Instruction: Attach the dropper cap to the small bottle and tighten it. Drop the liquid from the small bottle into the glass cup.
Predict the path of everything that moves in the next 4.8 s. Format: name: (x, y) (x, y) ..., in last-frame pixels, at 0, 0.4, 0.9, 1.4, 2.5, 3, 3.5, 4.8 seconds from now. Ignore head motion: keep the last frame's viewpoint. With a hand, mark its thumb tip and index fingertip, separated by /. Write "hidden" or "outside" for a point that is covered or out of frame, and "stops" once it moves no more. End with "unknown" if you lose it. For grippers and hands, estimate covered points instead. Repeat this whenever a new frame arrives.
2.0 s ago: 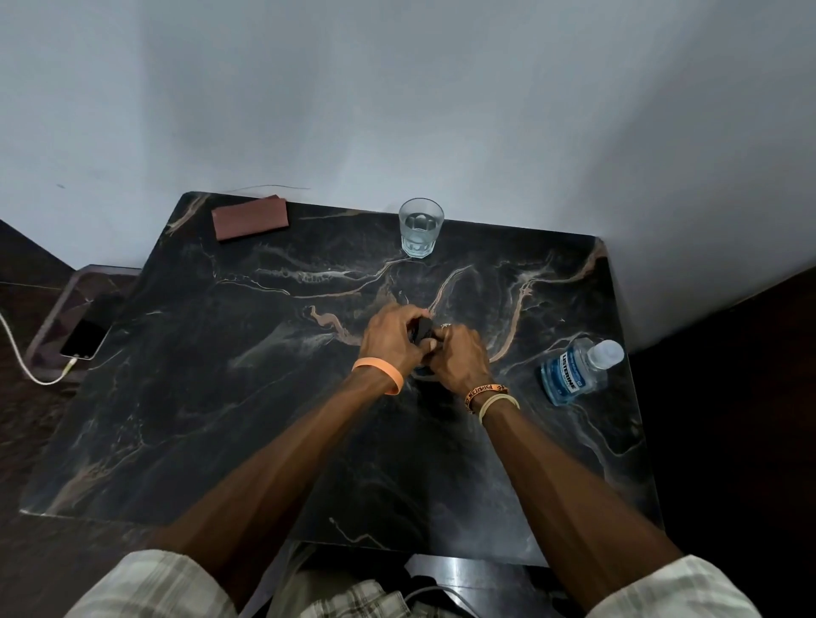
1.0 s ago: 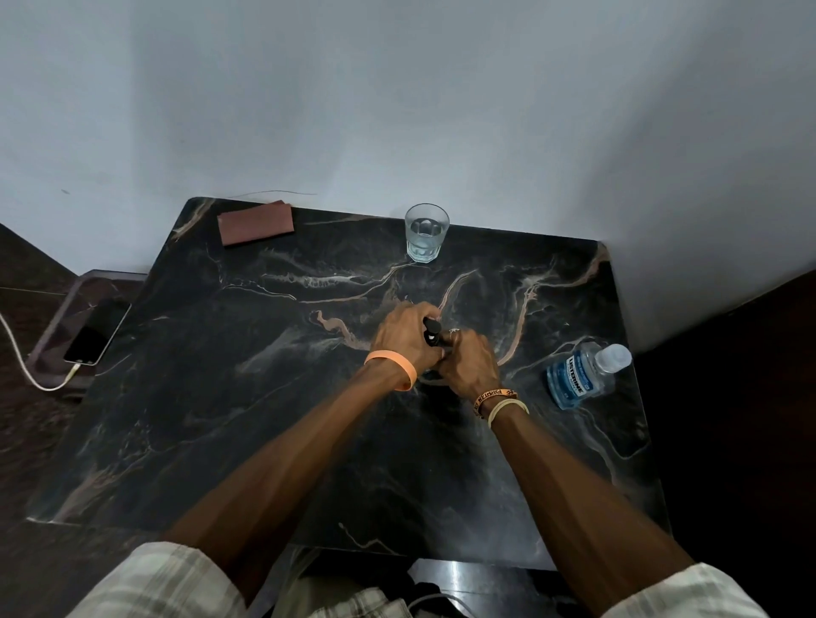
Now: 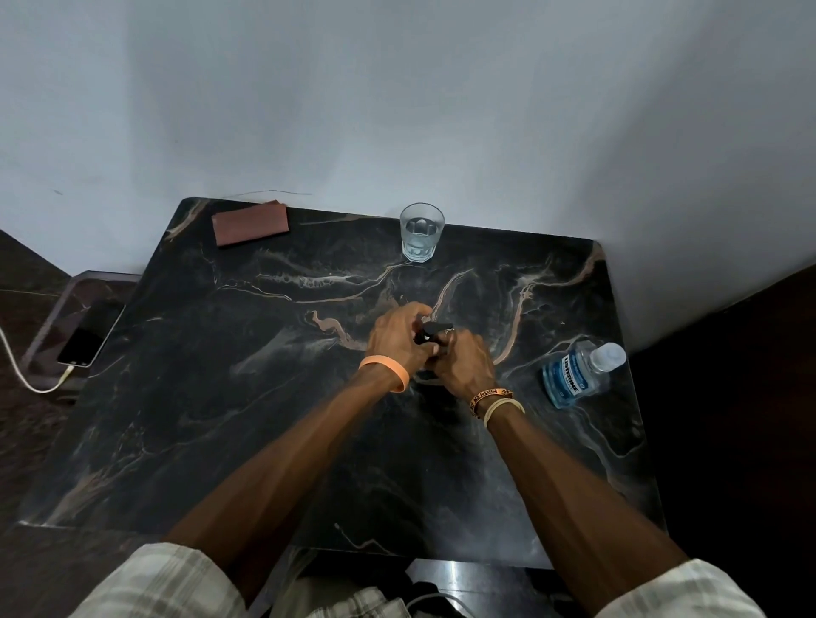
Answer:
clear drinking glass: (421, 233) (421, 233) (421, 233) (421, 233) (421, 233) (421, 233) (421, 233) (378, 220)
left hand: (435, 349)/(428, 314) (436, 353)/(430, 314) (433, 349)/(432, 322) (434, 351)/(433, 324) (400, 352)/(397, 319) (400, 382)/(399, 356) (405, 377)/(406, 345) (383, 244)/(367, 212)
right hand: (427, 357)/(425, 354) (428, 357)/(433, 357) (424, 358)/(426, 353) (425, 357)/(428, 355) (416, 370)/(438, 329) (406, 370)/(429, 330) (409, 366)/(441, 321) (363, 247)/(379, 209)

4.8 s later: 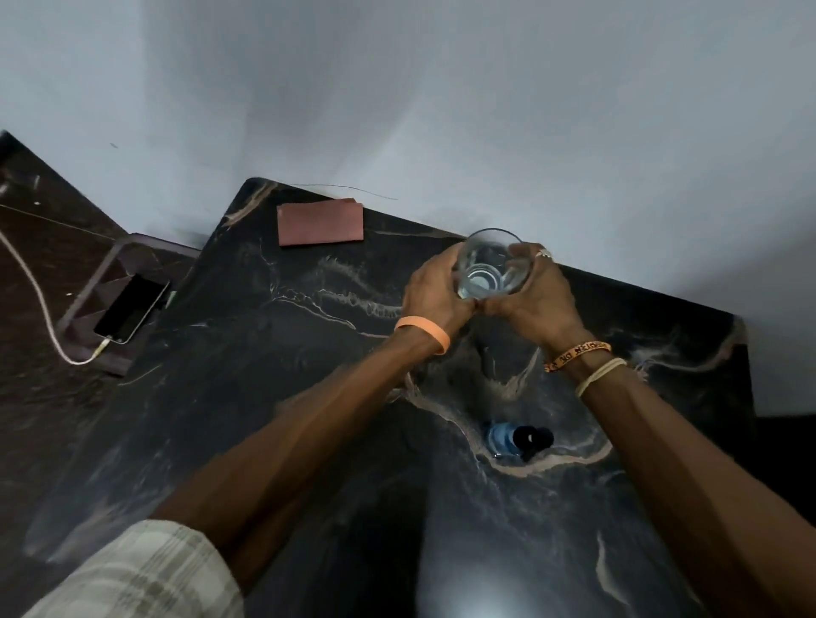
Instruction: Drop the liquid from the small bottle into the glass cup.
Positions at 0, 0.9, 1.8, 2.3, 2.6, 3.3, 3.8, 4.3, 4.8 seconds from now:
small blue bottle with black pump cap: (515, 440) (515, 440) (515, 440) (517, 442) (519, 441) (523, 469) (417, 481) (404, 469) (398, 469)
clear drinking glass: (490, 266) (360, 416) stops
left hand: (489, 297)/(476, 250) (363, 446)/(340, 397) (495, 493)/(475, 437) (511, 447)/(514, 425) (506, 439)/(507, 429) (487, 502)/(478, 439) (356, 448)/(333, 417) (362, 446)/(330, 414) (363, 446)/(329, 411)
right hand: (466, 300)/(498, 256) (352, 459)/(369, 393) (541, 495)/(547, 455) (519, 461)/(530, 423) (515, 459)/(531, 423) (477, 461)/(549, 388) (403, 483)/(403, 404) (399, 472)/(389, 394) (396, 477)/(390, 401)

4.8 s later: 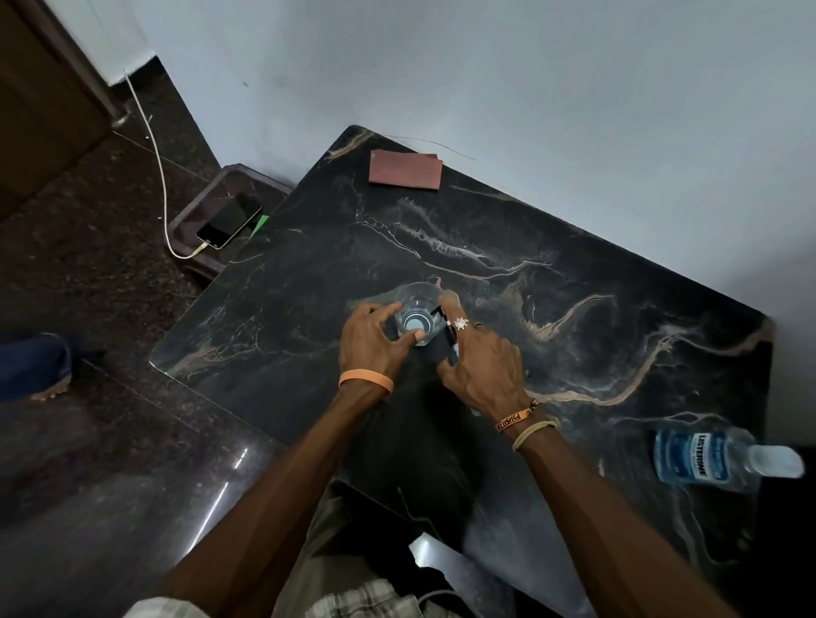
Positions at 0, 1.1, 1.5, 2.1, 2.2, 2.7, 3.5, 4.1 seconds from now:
small blue bottle with black pump cap: (453, 340) (449, 343) (451, 338) (523, 392) (523, 401) stops
left hand: (421, 332)/(398, 303) (419, 330)/(397, 301) (420, 331)/(400, 302) (479, 403)/(497, 377) (483, 410)/(505, 389) (483, 418)/(495, 397) (404, 373)/(413, 353) (381, 305)/(393, 275)
right hand: (444, 360)/(452, 296) (440, 355)/(448, 292) (433, 349)/(456, 279) (491, 385)/(516, 358) (497, 394)/(519, 370) (500, 409)/(553, 375) (520, 397)/(547, 367) (420, 367)/(457, 333)

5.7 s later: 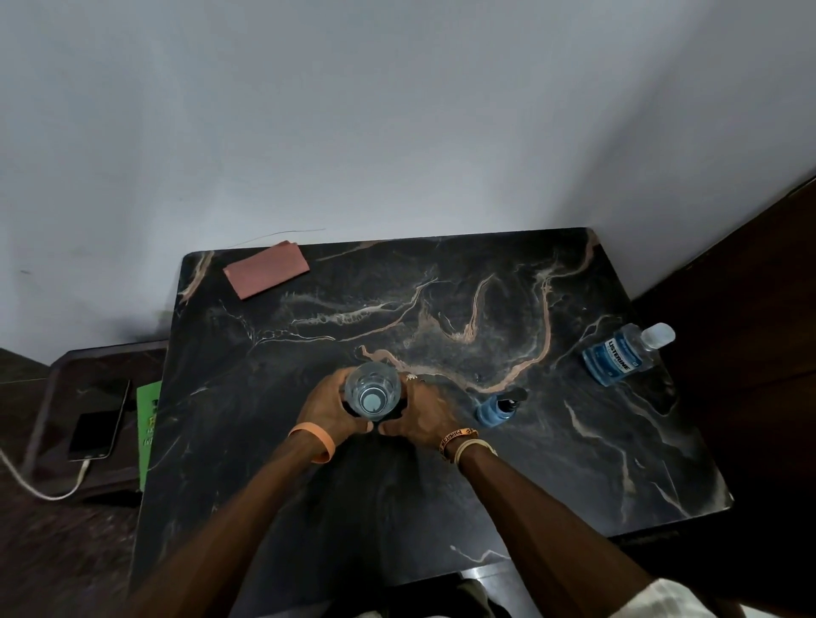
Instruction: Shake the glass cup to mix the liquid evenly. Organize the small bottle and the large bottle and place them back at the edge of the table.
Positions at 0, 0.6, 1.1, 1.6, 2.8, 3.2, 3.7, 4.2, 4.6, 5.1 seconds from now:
clear drinking glass: (374, 391) (376, 389) (375, 372) (412, 328) (460, 244) stops
left hand: (374, 430)/(367, 376) (379, 419)/(369, 374) (380, 403)/(364, 352) (419, 363)/(394, 314) (463, 272)/(447, 236) (437, 282)/(425, 246) (520, 315)/(524, 292) (597, 367)/(603, 345) (609, 382)/(615, 359) (616, 367)/(618, 348)
right hand: (381, 426)/(388, 383) (377, 418)/(385, 382) (371, 396)/(378, 363) (410, 356)/(422, 324) (459, 270)/(465, 243) (486, 274)/(504, 241) (532, 318)/(552, 286) (606, 382)/(629, 356) (627, 402)/(646, 377) (670, 401)/(675, 389)

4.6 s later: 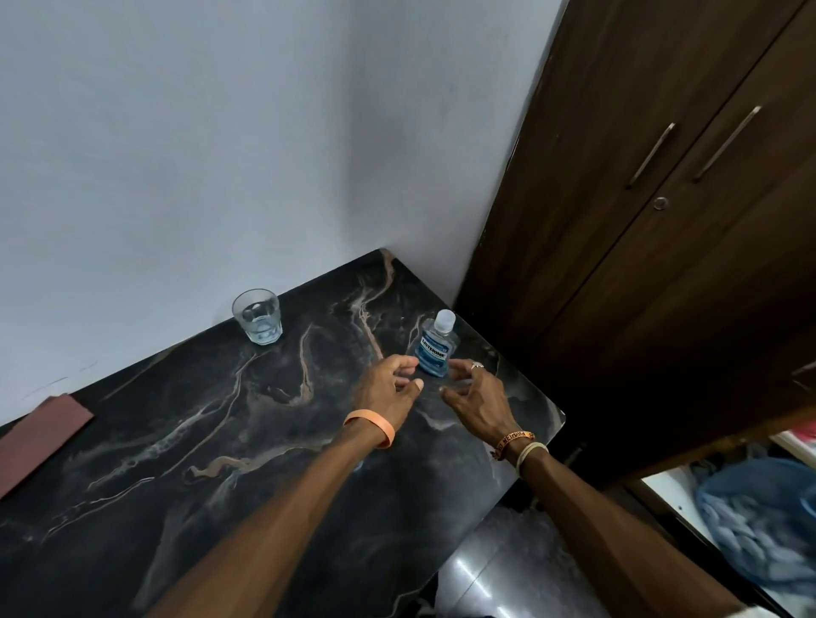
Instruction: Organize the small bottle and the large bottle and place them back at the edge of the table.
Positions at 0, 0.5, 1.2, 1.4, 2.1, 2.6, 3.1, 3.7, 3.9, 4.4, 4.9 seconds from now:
Listerine mouthwash bottle: (436, 345) (436, 345) (437, 343) (437, 340) (368, 270) (348, 260) (345, 261) stops
left hand: (418, 381)/(416, 358) (431, 360)/(426, 343) (420, 368)/(418, 335) (422, 362)/(425, 335) (367, 293)/(359, 266) (344, 284)/(338, 262) (341, 284)/(333, 261) (342, 285)/(330, 266) (330, 294)/(326, 274) (322, 344)/(326, 327) (341, 472)/(329, 425)
right hand: (442, 388)/(449, 359) (480, 366)/(482, 354) (438, 367)/(444, 348) (434, 354)/(444, 353) (366, 286)/(374, 282) (348, 276)/(353, 273) (343, 275)/(350, 271) (343, 283)/(348, 264) (354, 284)/(363, 261) (379, 315)/(384, 296) (369, 472)/(358, 417)

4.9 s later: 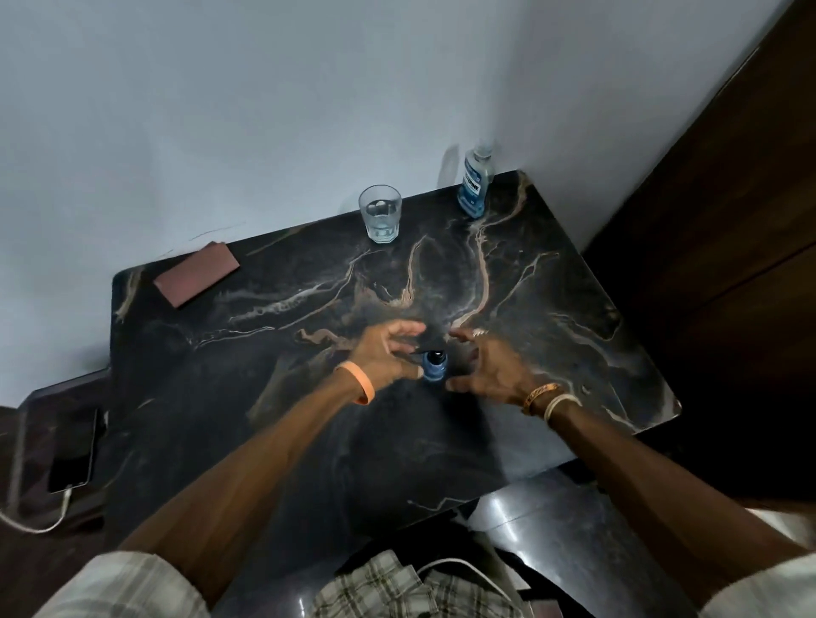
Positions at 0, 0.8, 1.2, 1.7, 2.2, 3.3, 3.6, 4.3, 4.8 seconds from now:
small blue bottle with black pump cap: (435, 364) (434, 356) (434, 357) (432, 357) (431, 356) (426, 366) (426, 368) (363, 284) (319, 229)
left hand: (423, 376)/(423, 331) (442, 364)/(440, 349) (444, 365)/(441, 349) (446, 367)/(444, 349) (446, 366)/(444, 347) (401, 377)/(424, 352) (401, 378)/(421, 358) (353, 303)/(353, 280) (315, 249)/(310, 233)
right hand: (448, 386)/(450, 333) (431, 364)/(431, 364) (437, 366)/(434, 368) (434, 366)/(431, 362) (430, 364)/(428, 356) (414, 376)/(420, 359) (405, 375)/(417, 355) (349, 294)/(355, 278) (309, 245)/(315, 230)

